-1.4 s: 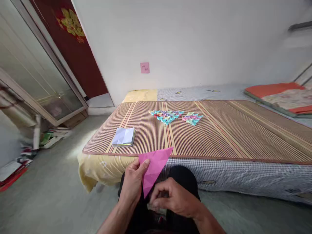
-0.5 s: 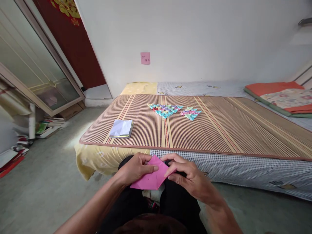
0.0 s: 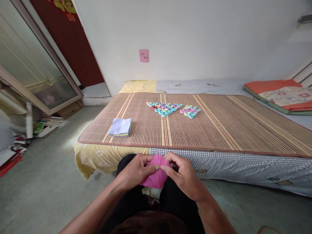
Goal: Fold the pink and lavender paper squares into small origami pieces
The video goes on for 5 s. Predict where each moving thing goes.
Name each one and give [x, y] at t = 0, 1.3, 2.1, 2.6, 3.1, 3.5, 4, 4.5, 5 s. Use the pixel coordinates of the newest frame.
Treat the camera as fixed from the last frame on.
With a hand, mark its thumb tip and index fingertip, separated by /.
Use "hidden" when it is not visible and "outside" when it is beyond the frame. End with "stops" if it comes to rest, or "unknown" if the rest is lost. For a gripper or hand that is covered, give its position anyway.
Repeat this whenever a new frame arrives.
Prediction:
pink origami paper: [156, 174] [160, 180] [161, 185] [162, 181] [158, 172] [154, 164] [156, 166] [163, 174] [154, 169]
left hand: [165, 167]/[162, 174] [167, 172]/[159, 183] [167, 175]/[153, 183] [170, 174]/[165, 183] [162, 160]/[163, 164] [158, 154]/[158, 156] [158, 155]/[158, 157] [163, 161]/[159, 171] [154, 153]/[153, 157]
right hand: [161, 165]/[166, 170] [164, 167]/[171, 175] [163, 169]/[165, 170] [163, 166]/[168, 172] [162, 168]/[165, 173] [163, 168]/[168, 174] [162, 169]/[170, 177] [165, 159]/[167, 166] [174, 161]/[160, 156]

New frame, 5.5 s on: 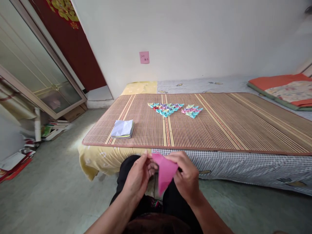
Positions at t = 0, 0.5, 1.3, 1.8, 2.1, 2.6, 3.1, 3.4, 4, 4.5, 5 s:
pink origami paper: [165, 171] [166, 155] [165, 170] [166, 172] [166, 173] [167, 175] [168, 176] [169, 176] [166, 171] [165, 169] [170, 179]
left hand: [151, 151]/[155, 156] [158, 152]/[158, 154] [163, 158]/[159, 164] [171, 165]/[166, 170] [172, 167]/[167, 171] [173, 168]/[168, 173] [172, 167]/[168, 175] [172, 166]/[168, 176] [165, 161]/[164, 168] [165, 159]/[163, 166] [174, 169]/[167, 178]
right hand: [171, 160]/[164, 158] [158, 159]/[158, 160] [175, 175]/[169, 173] [169, 164]/[175, 174] [169, 166]/[176, 176] [169, 167]/[177, 177] [169, 167]/[176, 178] [169, 167]/[178, 179] [171, 165]/[174, 162] [164, 178]/[167, 183] [172, 166]/[172, 168]

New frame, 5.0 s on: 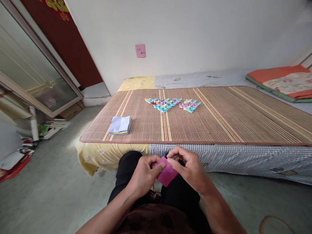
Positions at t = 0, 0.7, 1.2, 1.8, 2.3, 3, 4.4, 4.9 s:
pink origami paper: [166, 172] [168, 179] [164, 170] [169, 160] [161, 162] [155, 157] stops
left hand: [169, 162]/[163, 172] [170, 170]/[165, 180] [170, 173]/[160, 178] [172, 170]/[168, 164] [167, 162]/[167, 161] [159, 158]/[160, 155] [157, 156]/[158, 160] [157, 156]/[156, 163]
right hand: [168, 160]/[168, 161] [166, 165]/[169, 169] [168, 156]/[171, 164] [176, 148]/[176, 154] [169, 147]/[169, 154] [165, 151]/[162, 145] [161, 157]/[159, 152] [161, 158]/[158, 155]

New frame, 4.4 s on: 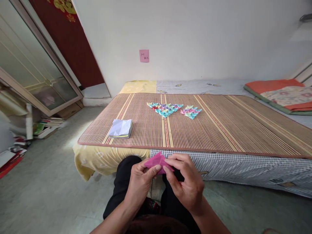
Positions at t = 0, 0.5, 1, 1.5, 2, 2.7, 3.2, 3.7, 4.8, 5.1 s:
pink origami paper: [158, 164] [158, 164] [158, 164] [159, 168] [159, 169] [161, 170] [161, 168] [156, 160] [152, 161] [151, 160]
left hand: [162, 164]/[162, 168] [162, 164]/[160, 172] [161, 166]/[158, 173] [161, 168]/[159, 176] [162, 170]/[160, 176] [164, 172]/[162, 177] [168, 171]/[167, 175] [161, 163]/[162, 159] [161, 163]/[157, 162] [160, 161]/[157, 158]
right hand: [167, 166]/[165, 161] [167, 167]/[165, 164] [169, 170]/[167, 160] [168, 176]/[165, 164] [170, 177]/[166, 166] [171, 175]/[165, 169] [169, 170]/[161, 170] [167, 169]/[159, 169] [163, 169]/[155, 170] [164, 170]/[158, 171]

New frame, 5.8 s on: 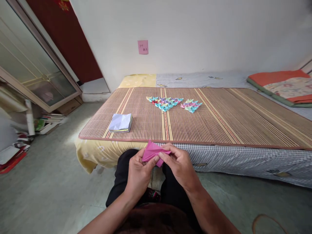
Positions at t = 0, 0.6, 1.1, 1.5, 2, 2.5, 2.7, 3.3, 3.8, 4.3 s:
pink origami paper: [155, 153] [156, 155] [156, 155] [158, 157] [154, 156] [155, 156] [159, 162] [162, 162] [164, 162] [166, 158]
left hand: [161, 155]/[159, 150] [163, 156]/[159, 150] [164, 157]/[162, 153] [164, 158]/[163, 158] [159, 156]/[157, 156] [161, 156]/[157, 162] [165, 161]/[163, 167] [168, 167]/[165, 171] [163, 161]/[167, 165] [168, 163]/[167, 161]
right hand: [159, 152]/[156, 154] [163, 151]/[158, 157] [161, 152]/[159, 156] [159, 152]/[163, 157] [158, 160]/[162, 165] [158, 163]/[158, 162] [159, 160]/[159, 161] [161, 159]/[164, 166] [164, 155]/[166, 163] [167, 153]/[168, 160]

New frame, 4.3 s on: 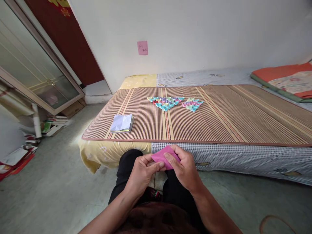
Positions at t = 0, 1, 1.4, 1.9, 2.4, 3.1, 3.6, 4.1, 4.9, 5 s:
pink origami paper: [165, 157] [158, 160] [156, 163] [158, 157] [161, 155] [163, 158] [161, 158] [160, 159] [164, 158] [164, 158]
left hand: [168, 163]/[166, 160] [153, 153]/[157, 145] [157, 153]/[156, 157] [162, 154]/[159, 153] [161, 150]/[162, 155] [164, 154]/[163, 155] [163, 154]/[163, 157] [170, 160]/[164, 160] [166, 159]/[164, 165] [165, 158]/[164, 165]
right hand: [166, 153]/[167, 159] [166, 164]/[157, 165] [163, 168]/[156, 168] [161, 164]/[159, 166] [164, 156]/[167, 161] [164, 157]/[168, 163] [163, 156]/[164, 154] [167, 152]/[166, 157] [168, 150]/[168, 156] [168, 150]/[168, 156]

